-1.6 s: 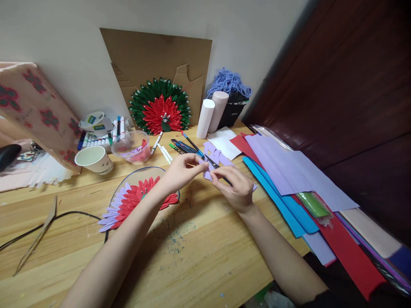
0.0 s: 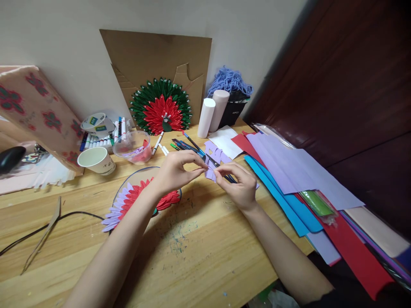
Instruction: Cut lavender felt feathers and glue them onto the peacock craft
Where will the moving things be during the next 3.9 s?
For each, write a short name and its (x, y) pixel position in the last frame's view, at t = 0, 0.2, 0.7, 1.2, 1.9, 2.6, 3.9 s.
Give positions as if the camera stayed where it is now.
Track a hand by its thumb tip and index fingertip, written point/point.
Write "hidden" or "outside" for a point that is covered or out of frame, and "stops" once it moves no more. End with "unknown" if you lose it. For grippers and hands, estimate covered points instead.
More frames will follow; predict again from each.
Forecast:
small lavender felt feather: (211, 170) (211, 169) (212, 168) (210, 169) (211, 169) (212, 171) (202, 176)
left hand: (207, 169)/(209, 170) (207, 169)/(209, 169) (208, 168)/(209, 167) (204, 169)/(207, 169) (203, 168)/(205, 163) (209, 172)/(211, 171) (206, 179)/(202, 170)
right hand: (217, 172)/(215, 174) (217, 172)/(216, 173) (218, 173)/(216, 174) (217, 173)/(215, 174) (219, 171)/(218, 173) (217, 173)/(215, 174) (206, 179)/(204, 178)

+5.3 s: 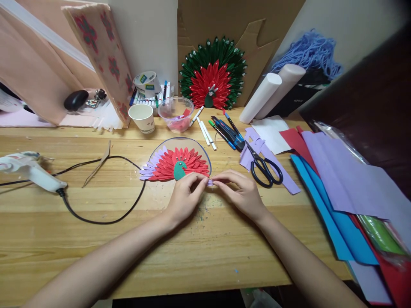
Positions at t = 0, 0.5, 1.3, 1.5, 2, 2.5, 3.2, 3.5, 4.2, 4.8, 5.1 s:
right hand: (217, 184)/(212, 182) (216, 183)/(211, 181) (217, 189)/(211, 190) (215, 188)/(211, 187) (216, 184)/(214, 183) (218, 186)/(214, 184) (218, 187)/(215, 186) (223, 182)/(220, 181) (222, 184)/(221, 183) (216, 188)/(212, 187) (216, 191)/(210, 189)

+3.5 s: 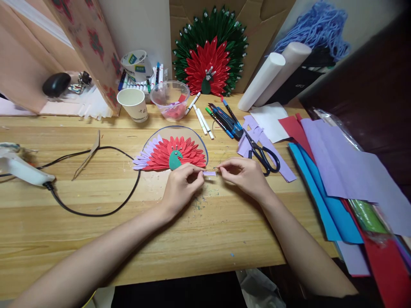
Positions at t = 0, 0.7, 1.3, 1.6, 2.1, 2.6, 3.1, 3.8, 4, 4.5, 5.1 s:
right hand: (220, 171)/(216, 170) (218, 173)/(218, 173) (213, 178)/(209, 177) (213, 180)/(207, 178) (213, 180)/(207, 177) (210, 178)/(211, 177) (219, 171)/(219, 167) (211, 174)/(211, 171) stops

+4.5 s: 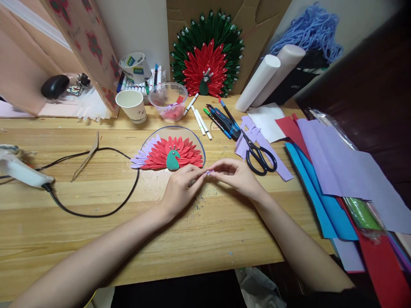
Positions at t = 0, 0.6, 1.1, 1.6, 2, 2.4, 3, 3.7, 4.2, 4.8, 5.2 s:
small lavender felt feather: (209, 172) (210, 171) (208, 172) (206, 172) (208, 177) (202, 175) (208, 169) (202, 171) stops
left hand: (206, 178)/(211, 171) (207, 179)/(212, 172) (205, 178)/(211, 174) (205, 177)/(209, 174) (206, 179)/(209, 177) (203, 177)/(203, 178) (203, 171)/(203, 174) (204, 173)/(202, 175) (207, 174)/(205, 175) (205, 172)/(202, 177) (204, 172)/(203, 171)

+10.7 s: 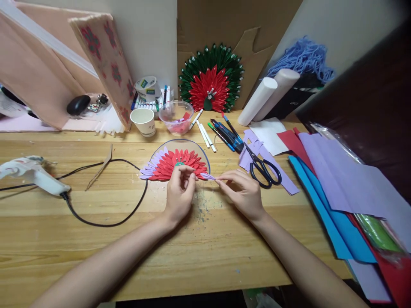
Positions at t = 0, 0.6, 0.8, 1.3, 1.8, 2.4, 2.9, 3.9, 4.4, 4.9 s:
small lavender felt feather: (208, 177) (181, 191) (124, 199) (47, 221) outside outside outside outside (28, 236) (94, 199)
white hot glue gun: (35, 175) (35, 175) (35, 175) (35, 175) (27, 185) (37, 207) (35, 209) (28, 177) (32, 179) (32, 179)
wooden sculpting tool: (101, 169) (101, 169) (101, 169) (101, 169) (101, 169) (101, 169) (101, 169) (101, 169) (91, 186) (98, 138)
left hand: (195, 174)/(194, 172) (134, 198)/(141, 201) (99, 211)/(107, 196) (28, 225)/(45, 218) outside outside outside outside (7, 253)/(22, 239) (81, 208)/(88, 204)
right hand: (219, 181)/(216, 181) (189, 193)/(190, 195) (128, 209)/(138, 210) (58, 222)/(75, 220) (23, 202)/(36, 198) (41, 223)/(49, 216) (40, 223)/(49, 214) (41, 190)/(48, 186) (80, 176)/(77, 171) (108, 141)/(108, 143)

